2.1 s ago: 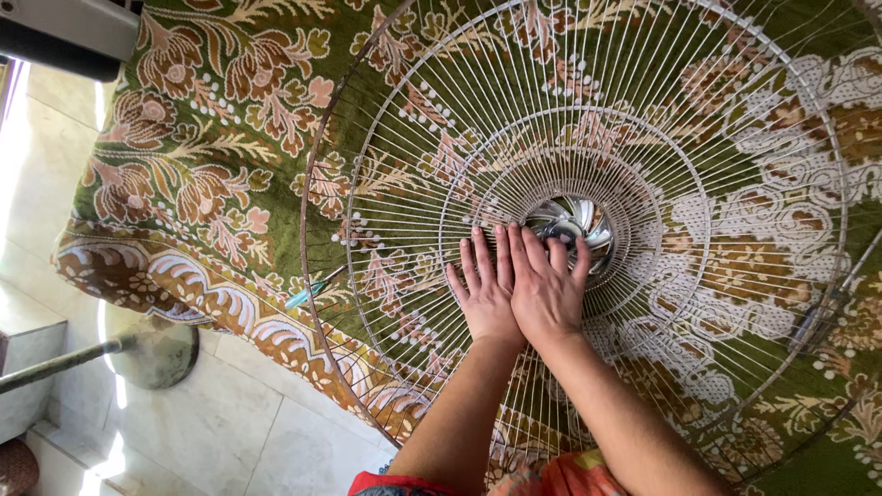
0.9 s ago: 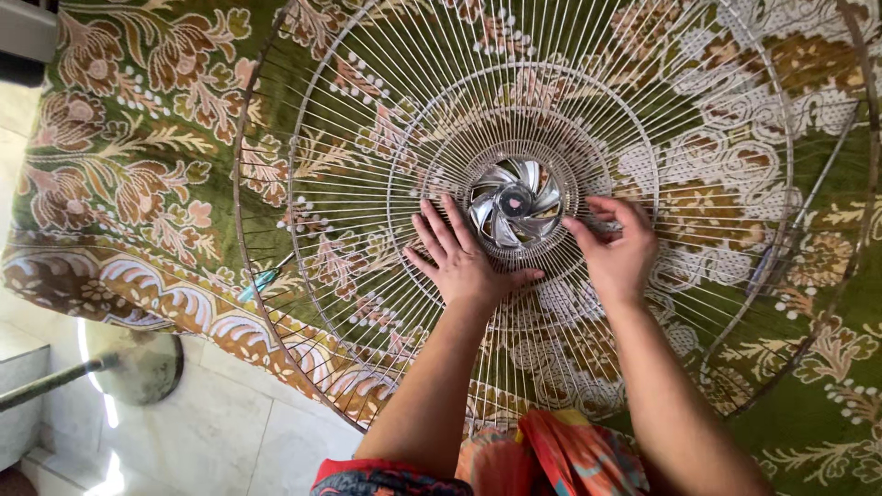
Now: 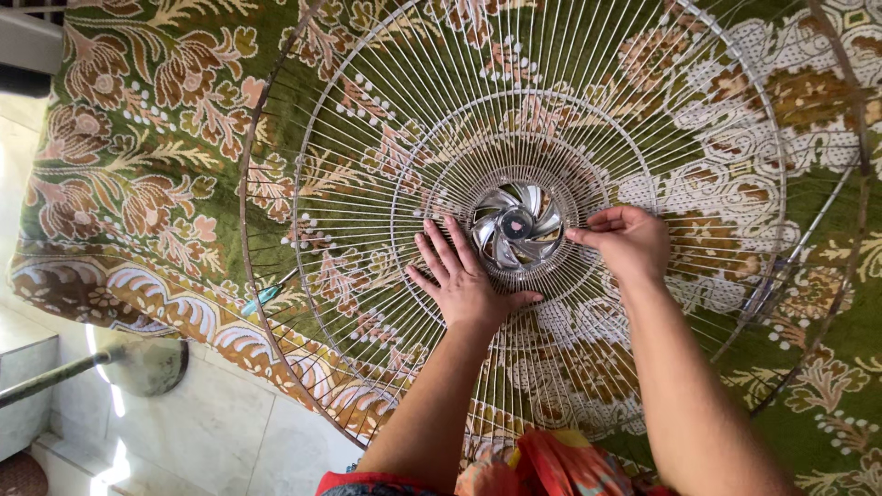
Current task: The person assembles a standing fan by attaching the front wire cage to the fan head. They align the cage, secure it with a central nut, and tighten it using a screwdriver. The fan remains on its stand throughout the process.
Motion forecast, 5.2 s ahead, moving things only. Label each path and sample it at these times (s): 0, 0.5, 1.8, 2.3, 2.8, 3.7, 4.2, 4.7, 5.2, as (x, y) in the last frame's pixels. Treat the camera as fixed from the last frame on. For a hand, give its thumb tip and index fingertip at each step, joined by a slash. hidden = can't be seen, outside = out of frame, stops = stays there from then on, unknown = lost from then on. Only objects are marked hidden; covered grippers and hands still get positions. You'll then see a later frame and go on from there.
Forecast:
left hand: (542, 303)/(441, 219) (544, 296)/(440, 214) (531, 292)/(466, 200) (530, 294)/(462, 201) (526, 298)/(459, 195) (511, 294)/(447, 191) (363, 361)/(304, 321) (553, 403)/(558, 345) (655, 360)/(658, 292)
right hand: (574, 233)/(591, 223) (577, 233)/(593, 227) (580, 271)/(575, 221) (578, 269)/(582, 223) (503, 229)/(535, 168) (531, 255)/(554, 205) (438, 358)/(444, 318) (719, 352)/(743, 330) (747, 256)/(745, 247)

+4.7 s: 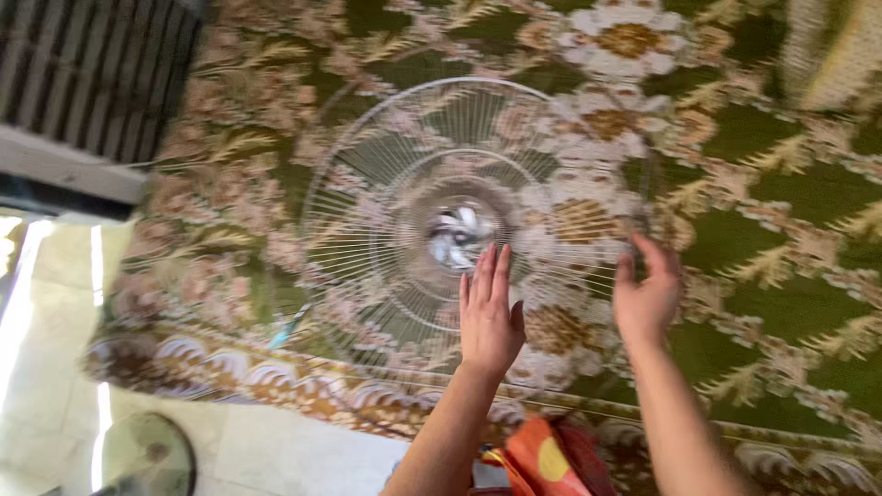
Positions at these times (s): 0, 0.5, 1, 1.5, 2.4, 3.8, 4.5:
long dark-handled screwdriver: (667, 196) (667, 196) (653, 186) (668, 191) (525, 162) hidden (524, 133)
left hand: (516, 304)/(503, 245) (588, 279)/(569, 222) (582, 272)/(560, 221) (563, 271)/(537, 218) (505, 257)/(452, 190) (502, 256)/(461, 185) (503, 258)/(461, 188)
right hand: (625, 260)/(633, 240) (654, 226)/(653, 223) (654, 213)/(650, 212) (670, 219)/(658, 222) (553, 185)/(543, 171) (480, 140)/(484, 139) (537, 138)/(532, 144)

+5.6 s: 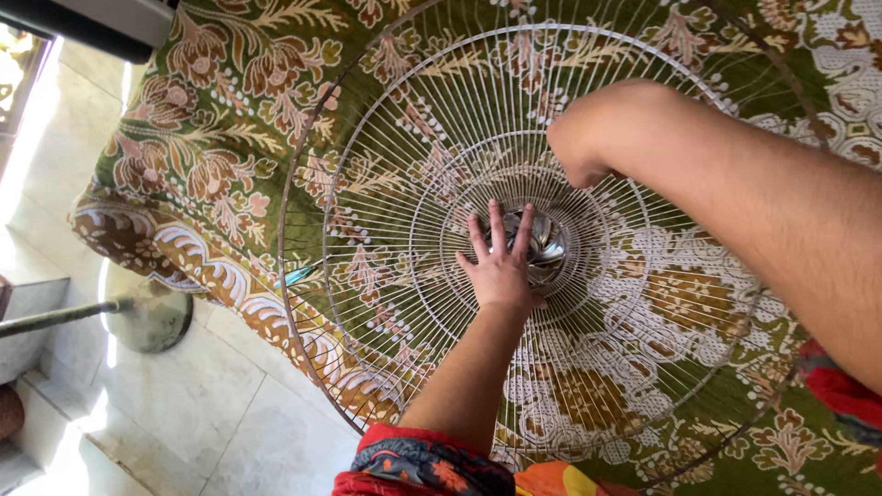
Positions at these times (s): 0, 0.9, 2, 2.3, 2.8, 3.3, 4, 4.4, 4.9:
long dark-handled screwdriver: hidden (637, 223) (576, 212) (571, 209) (558, 220) (567, 269) (566, 285) (617, 273) (844, 362)
left hand: (544, 309)/(528, 203) (545, 312)/(531, 206) (541, 307)/(527, 208) (536, 305)/(524, 206) (531, 306)/(520, 207) (533, 302)/(514, 204) (535, 304)/(515, 205) (546, 304)/(510, 201) (554, 300)/(517, 213)
right hand: (601, 175)/(604, 172) (663, 242)/(645, 224) (564, 253)/(575, 233) (559, 250)/(572, 229) (554, 253)/(571, 223) (563, 299)/(568, 261) (571, 312)/(566, 270) (597, 305)/(612, 262) (737, 362)/(787, 333)

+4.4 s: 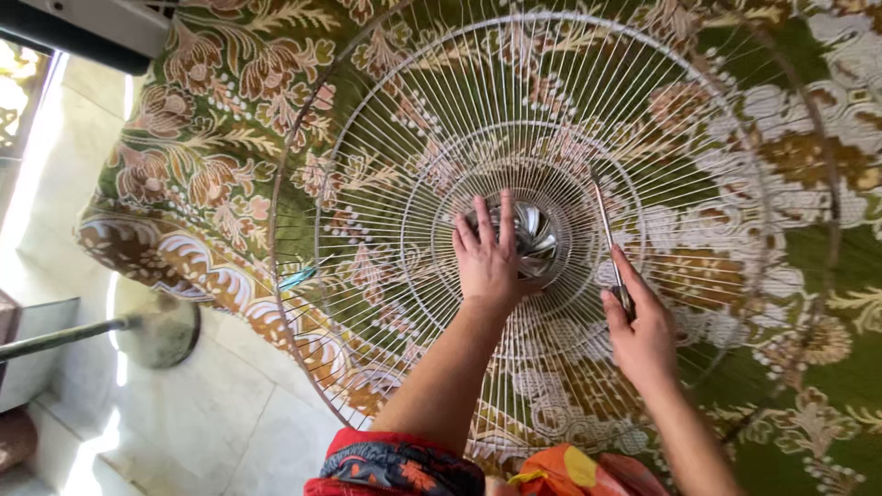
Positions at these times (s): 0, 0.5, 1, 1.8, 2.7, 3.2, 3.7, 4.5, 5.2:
round wire fan cage with chrome hub: (522, 238) (522, 238) (522, 238) (463, 277) (192, 256) (153, 276) (137, 283) (59, 326) outside
long dark-handled screwdriver: (612, 251) (853, 329) outside outside outside outside hidden hidden hidden
left hand: (544, 295)/(502, 192) (552, 290)/(509, 202) (672, 475)/(671, 378) outside unknown
right hand: (596, 294)/(609, 248) (743, 345)/(792, 311) (726, 406)/(759, 373) outside (347, 382)/(346, 289) outside/(61, 415) unknown

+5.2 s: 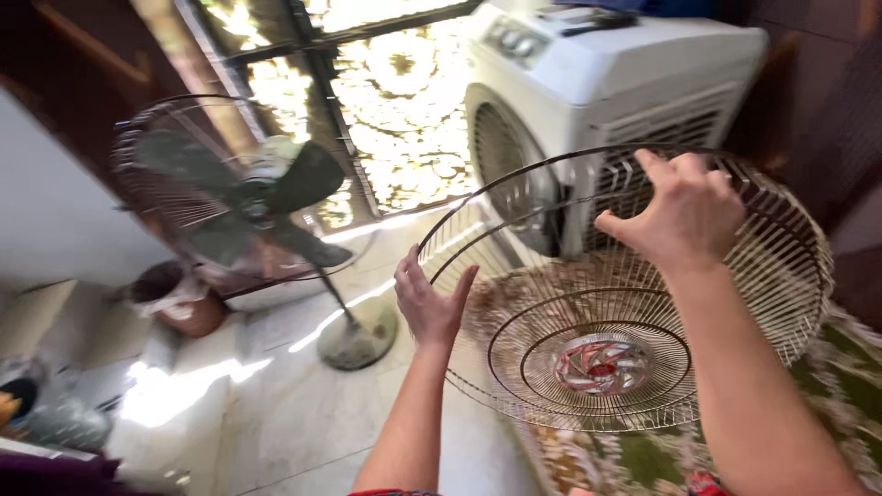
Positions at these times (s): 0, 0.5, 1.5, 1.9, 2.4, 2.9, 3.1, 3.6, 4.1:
round wire fan cage with chrome hub: (604, 324) (459, 267) (331, 173) (317, 156) (313, 143) stops
left hand: (476, 269)/(413, 247) (334, 233)/(293, 242) (247, 133)/(210, 142) (247, 108)/(213, 111) stops
right hand: (602, 220)/(643, 155) (470, 164)/(503, 105) (368, 107)/(397, 70) (372, 103)/(401, 73) (377, 100)/(403, 68) stops

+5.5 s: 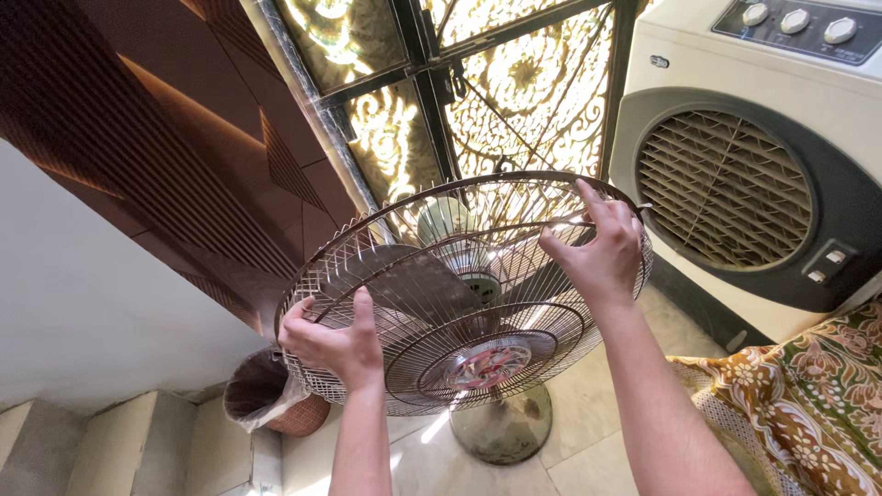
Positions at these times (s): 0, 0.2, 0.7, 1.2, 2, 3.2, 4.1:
left hand: (360, 289)/(307, 300) (359, 291)/(306, 301) (358, 289)/(306, 299) (360, 286)/(304, 297) (359, 293)/(304, 302) (354, 295)/(293, 302) (435, 270)/(386, 239)

